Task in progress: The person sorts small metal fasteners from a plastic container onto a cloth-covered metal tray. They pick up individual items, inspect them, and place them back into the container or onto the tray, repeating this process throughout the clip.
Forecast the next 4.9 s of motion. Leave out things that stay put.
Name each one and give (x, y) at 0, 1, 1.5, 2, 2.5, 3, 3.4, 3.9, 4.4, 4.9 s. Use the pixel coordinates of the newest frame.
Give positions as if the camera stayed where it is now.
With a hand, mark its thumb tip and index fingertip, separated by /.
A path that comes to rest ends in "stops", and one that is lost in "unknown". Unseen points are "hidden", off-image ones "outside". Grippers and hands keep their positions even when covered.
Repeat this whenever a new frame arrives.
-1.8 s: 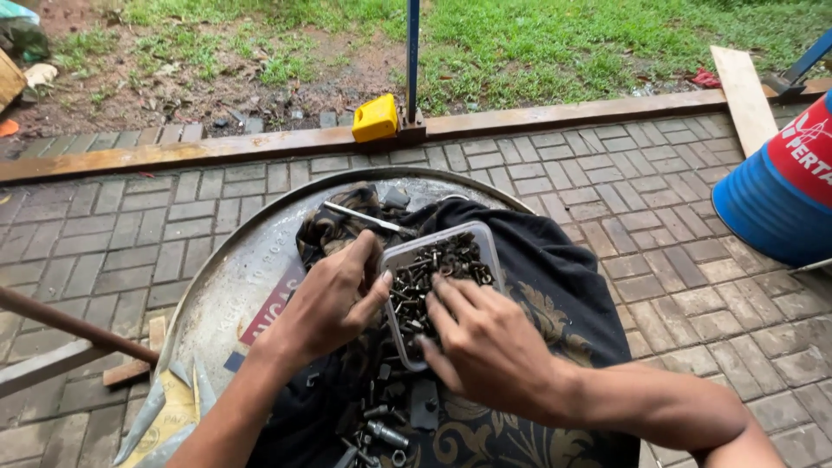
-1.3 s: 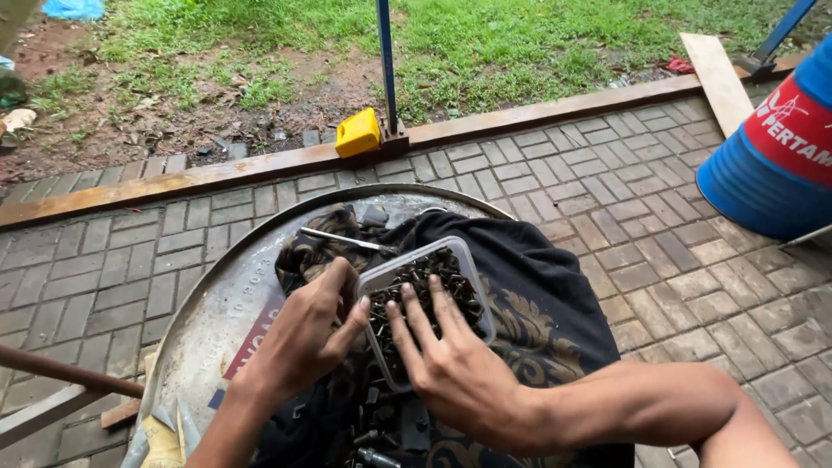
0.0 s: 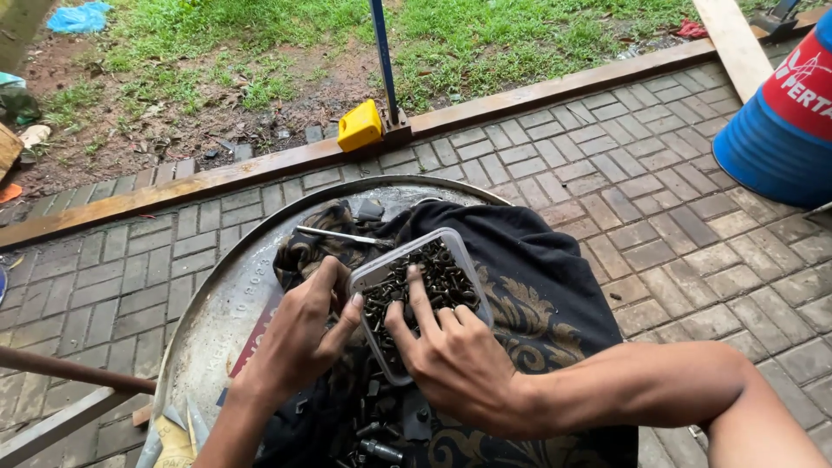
left hand: (362, 299)/(356, 296) (363, 298)/(351, 302) (364, 300)/(353, 302) (364, 302)/(353, 304) (363, 302)/(354, 303) (363, 302)/(356, 302) (362, 302)/(350, 305) (361, 303)/(347, 298) (352, 286)/(345, 283) (356, 292)/(344, 293)
right hand: (421, 339)/(398, 307) (414, 352)/(394, 324) (406, 338)/(418, 312) (388, 343)/(426, 296) (375, 376)/(398, 306) (371, 408)/(385, 315) (385, 353)/(381, 301) (462, 281)/(456, 272) (438, 323)/(426, 283) (428, 356)/(389, 305)

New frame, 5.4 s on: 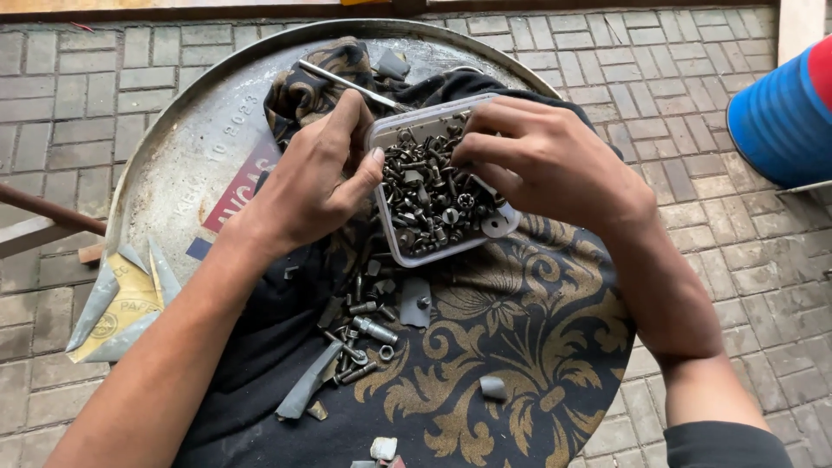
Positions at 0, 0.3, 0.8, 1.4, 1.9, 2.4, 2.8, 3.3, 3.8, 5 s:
large flat metal washer: (498, 224) (498, 224) (498, 224) (490, 145) (461, 127) (461, 127) (461, 127) hidden hidden hidden
small grey and tan sandpaper scrap: (495, 198) (495, 198) (495, 198) (495, 198) (495, 198) (495, 198) (495, 198) (461, 130) (471, 112) (471, 112)
right hand: (458, 159)/(459, 162) (442, 249)/(433, 213) (463, 174)/(475, 163) (487, 149)/(492, 136) (484, 228)/(498, 208) (465, 242)/(498, 217) (480, 144)/(485, 127) (476, 176)/(469, 166) (459, 235)/(457, 186) (462, 214)/(440, 188)

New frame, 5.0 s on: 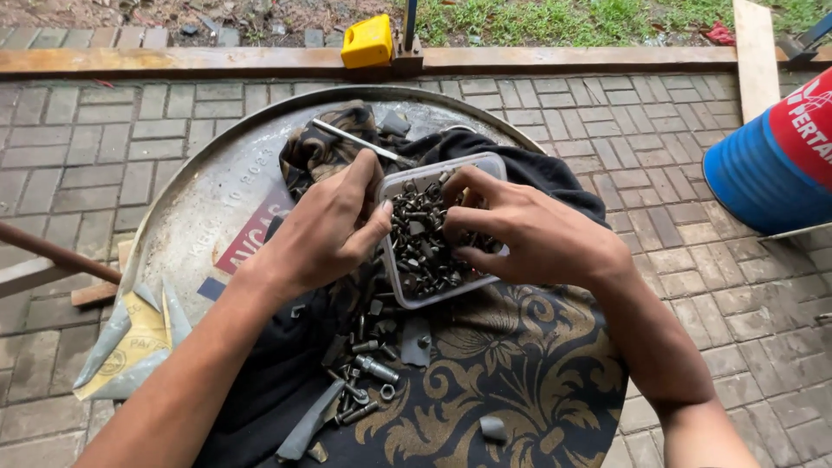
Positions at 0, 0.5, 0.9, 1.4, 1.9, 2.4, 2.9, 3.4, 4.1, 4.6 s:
right hand: (460, 257)/(440, 234) (462, 251)/(448, 227) (469, 222)/(452, 212) (473, 210)/(447, 204) (453, 239)/(463, 227) (461, 210)/(461, 208) (489, 216)/(477, 210) (504, 230)/(488, 220) (460, 226)/(472, 227) (469, 199)/(479, 193)

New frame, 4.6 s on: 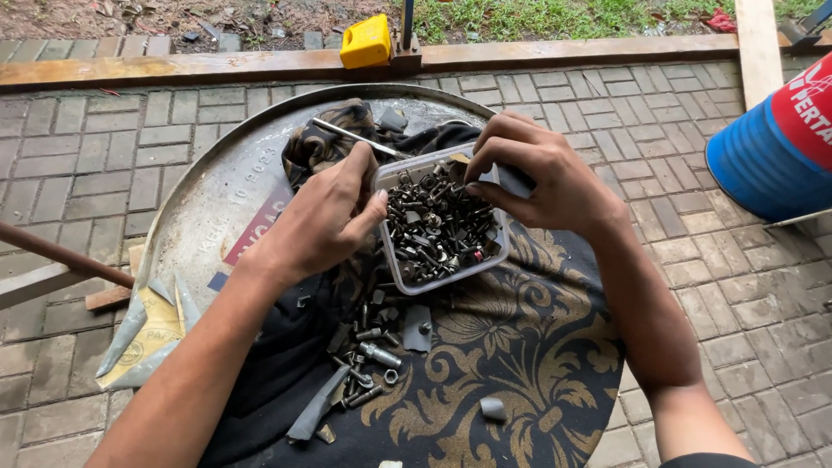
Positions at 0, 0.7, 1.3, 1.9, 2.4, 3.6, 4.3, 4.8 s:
clear plastic container of fasteners: (439, 217) (441, 219) (438, 215) (437, 216) (435, 215) (438, 215) (423, 212) (436, 217)
left hand: (386, 197)/(373, 188) (387, 195)/(372, 187) (386, 194)/(372, 185) (387, 194)/(376, 184) (385, 191)/(373, 183) (384, 190)/(373, 185) (373, 187)/(352, 184) (378, 181)/(364, 181)
right hand: (463, 188)/(472, 182) (460, 192)/(468, 187) (457, 191)/(472, 187) (405, 269)/(411, 230) (400, 270)/(405, 235) (407, 261)/(411, 252) (397, 241)/(400, 223) (405, 194)/(411, 186)

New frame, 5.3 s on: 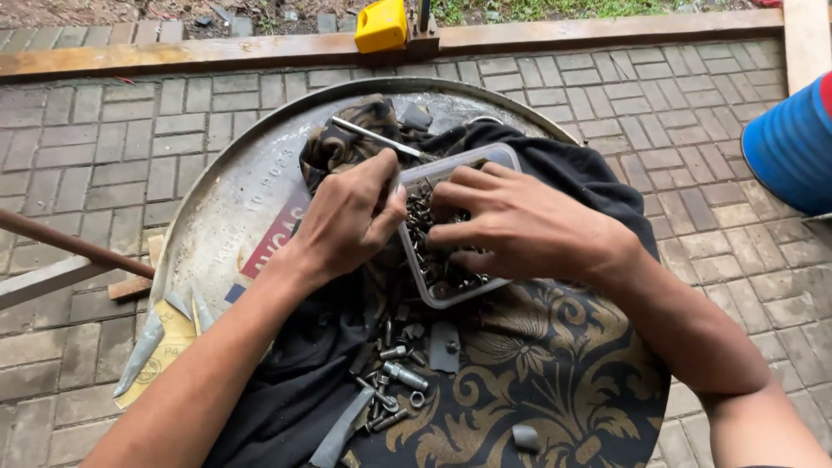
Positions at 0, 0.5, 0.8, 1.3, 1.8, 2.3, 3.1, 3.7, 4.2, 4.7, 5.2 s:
right hand: (457, 264)/(428, 242) (440, 273)/(424, 244) (446, 213)/(439, 209) (444, 254)/(436, 239) (445, 269)/(433, 249) (466, 224)/(441, 209) (433, 241)/(417, 218) (430, 213)/(448, 203) (422, 239)/(419, 233) (424, 246)/(435, 222) (476, 263)/(467, 264)

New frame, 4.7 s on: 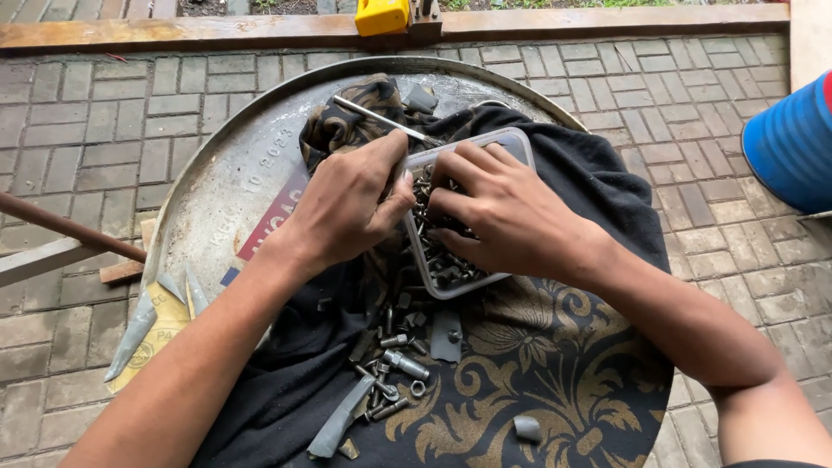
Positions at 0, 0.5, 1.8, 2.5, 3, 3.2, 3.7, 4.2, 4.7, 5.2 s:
right hand: (431, 230)/(442, 204) (486, 247)/(477, 247) (480, 176)/(473, 186) (422, 208)/(426, 197) (431, 253)/(416, 201) (443, 218)/(450, 192) (443, 252)/(430, 242) (441, 261)/(432, 234) (461, 249)/(475, 238) (449, 261)/(434, 231)

